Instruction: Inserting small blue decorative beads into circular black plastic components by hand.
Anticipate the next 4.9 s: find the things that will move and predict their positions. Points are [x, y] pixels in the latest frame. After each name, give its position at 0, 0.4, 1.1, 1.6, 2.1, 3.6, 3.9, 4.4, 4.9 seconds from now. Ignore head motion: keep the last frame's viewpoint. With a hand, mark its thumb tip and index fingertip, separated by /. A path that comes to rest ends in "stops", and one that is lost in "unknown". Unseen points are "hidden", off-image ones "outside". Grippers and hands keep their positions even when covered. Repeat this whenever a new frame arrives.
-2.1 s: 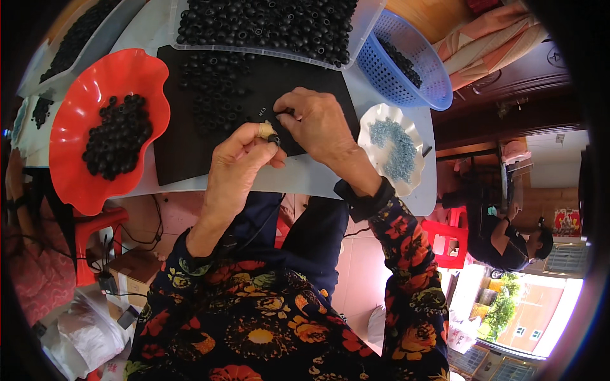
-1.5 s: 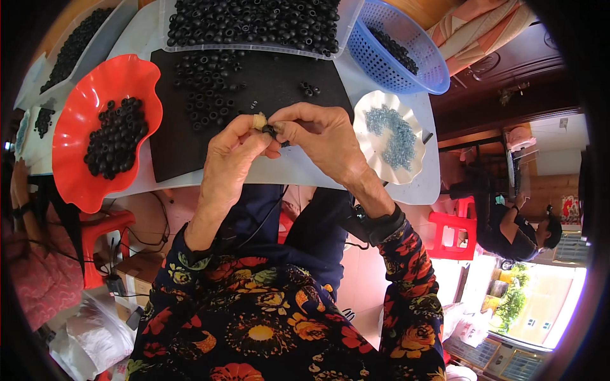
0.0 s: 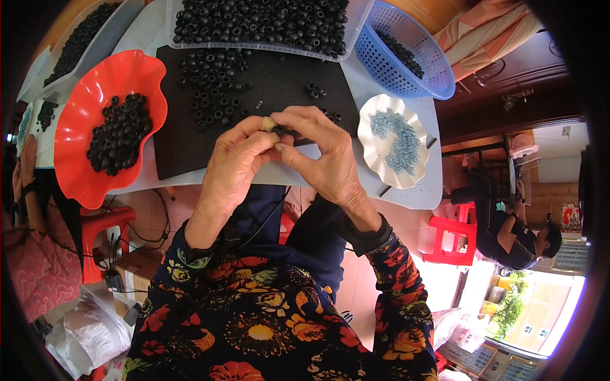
black plastic ring component: [278, 131] [282, 135] [288, 135] [396, 68] hidden hidden hidden hidden hidden
black plastic ring component: hidden hidden hidden hidden hidden [285, 137] [290, 142] [283, 149] [254, 139]
left hand: [267, 132]/[278, 125] [273, 135]/[279, 133] [270, 128]/[280, 133] [267, 133]/[283, 134] [267, 139]/[282, 139] [284, 143]/[287, 128] [290, 150]/[292, 138] [277, 154]/[287, 145] [248, 143]/[257, 133]
right hand: [285, 147]/[279, 118] [283, 147]/[281, 124] [283, 144]/[285, 121] [378, 71]/[386, 56] [259, 91]/[254, 78] [301, 139]/[295, 130] [301, 148]/[302, 138] [318, 131]/[320, 125] [285, 96]/[284, 90]

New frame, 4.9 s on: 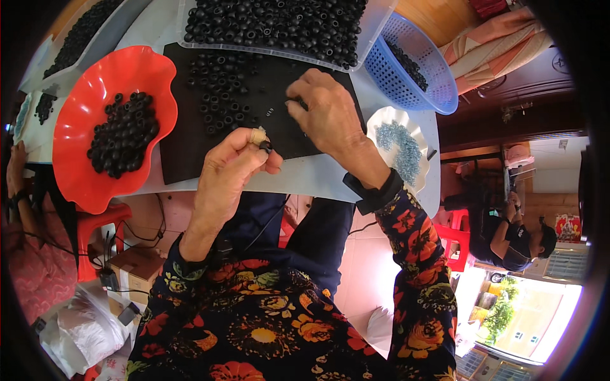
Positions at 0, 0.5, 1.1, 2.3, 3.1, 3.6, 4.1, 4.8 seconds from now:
black plastic ring component: [266, 147] [270, 143] [290, 147] [280, 135] [281, 134] [283, 135] [285, 133] [287, 139]
left hand: [259, 150]/[269, 141] [262, 148]/[272, 138] [284, 153]/[290, 143] [275, 141]/[281, 132] [276, 139]/[282, 130] [278, 140]/[284, 132] [277, 137]/[289, 131] [276, 142]/[284, 136]
right hand: [297, 104]/[296, 97] [293, 128]/[291, 118] [306, 149]/[300, 139] [310, 94]/[307, 83] [296, 136]/[286, 130] [297, 137]/[290, 127] [291, 146]/[288, 122] [286, 148]/[291, 125]

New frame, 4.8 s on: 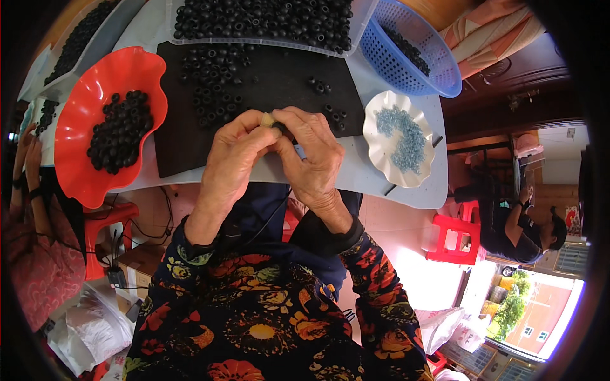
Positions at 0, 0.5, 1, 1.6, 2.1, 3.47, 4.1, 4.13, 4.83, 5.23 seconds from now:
black plastic ring component: [278, 128] [285, 127] [430, 46] hidden hidden hidden hidden hidden hidden hidden
black plastic ring component: hidden hidden hidden [245, 81] [271, 121] hidden [285, 130] [285, 130] [294, 138] [295, 139]
left hand: [268, 131]/[276, 125] [266, 116]/[277, 123] [267, 120]/[284, 128] [276, 130]/[288, 134] [259, 125]/[268, 112] unknown
right hand: [278, 137]/[280, 113] [281, 136]/[284, 119] [420, 49]/[430, 39] [255, 86]/[246, 74] [282, 130]/[280, 118] [399, 135]/[392, 127] [389, 146]/[384, 139] [389, 146]/[385, 139] [311, 144]/[313, 139] [313, 151]/[305, 135]

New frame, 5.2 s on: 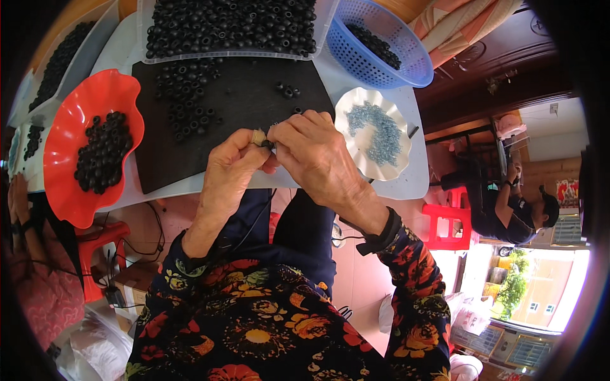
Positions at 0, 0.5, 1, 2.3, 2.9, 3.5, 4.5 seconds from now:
black plastic ring component: [268, 145] [269, 144] [251, 136] [254, 137] [255, 138] [255, 139] [251, 134]
left hand: [265, 148]/[272, 144] [263, 145]/[272, 142] [249, 141]/[256, 134] [248, 139]/[259, 135] [252, 142]/[260, 134] [252, 143]/[259, 136] [247, 140]/[254, 133]
right hand: [286, 155]/[276, 141] [282, 141]/[277, 135] [262, 131]/[259, 135] [263, 140]/[255, 130] [270, 136]/[260, 127] [266, 135]/[259, 131] [261, 142]/[256, 123]

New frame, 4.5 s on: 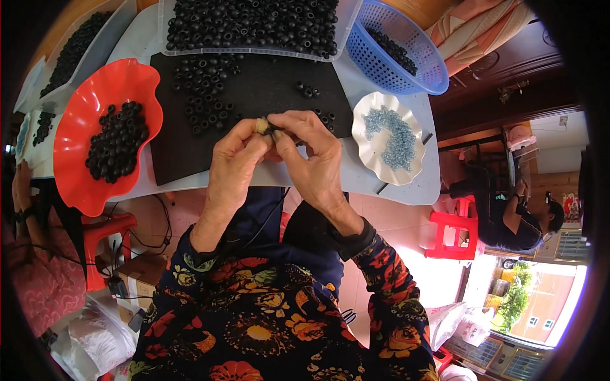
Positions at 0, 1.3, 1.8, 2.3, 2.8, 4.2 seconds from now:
black plastic ring component: [271, 131] [277, 137] [307, 126] hidden hidden hidden
left hand: [266, 137]/[273, 130] [266, 133]/[276, 134] [259, 125]/[278, 136] [258, 129]/[276, 135] [258, 128]/[272, 121] [274, 132]/[281, 118]
right hand: [280, 140]/[276, 120] [271, 145]/[275, 126] [300, 135]/[306, 119] [320, 79]/[317, 63] [286, 127]/[289, 112] [301, 133]/[292, 125]

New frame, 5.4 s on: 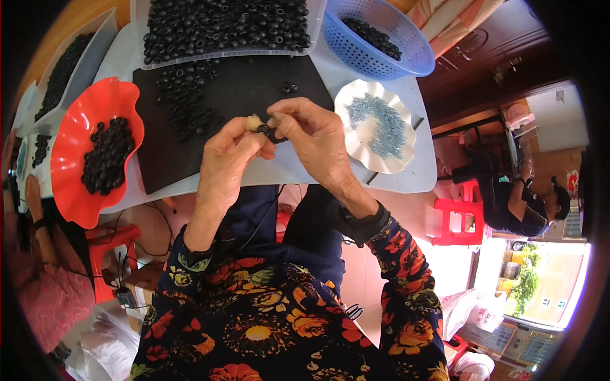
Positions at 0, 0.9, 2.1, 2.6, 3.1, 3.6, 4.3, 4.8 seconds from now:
black plastic ring component: [263, 129] [247, 123] [250, 120] [253, 116] [246, 112] [241, 111] [239, 119] [259, 128]
left hand: [259, 138]/[266, 128] [241, 128]/[247, 117] [246, 124]/[252, 115] [250, 120]/[256, 111] [241, 119]/[248, 109] [234, 118]/[240, 107] [235, 123]/[241, 114] [256, 137]/[261, 121]
right hand: [277, 119]/[272, 115] [386, 114]/[376, 106] [389, 126]/[376, 114] [312, 203]/[302, 203] [298, 208]/[290, 209] [268, 209]/[259, 207] [270, 220]/[264, 218] [267, 226]/[258, 226]

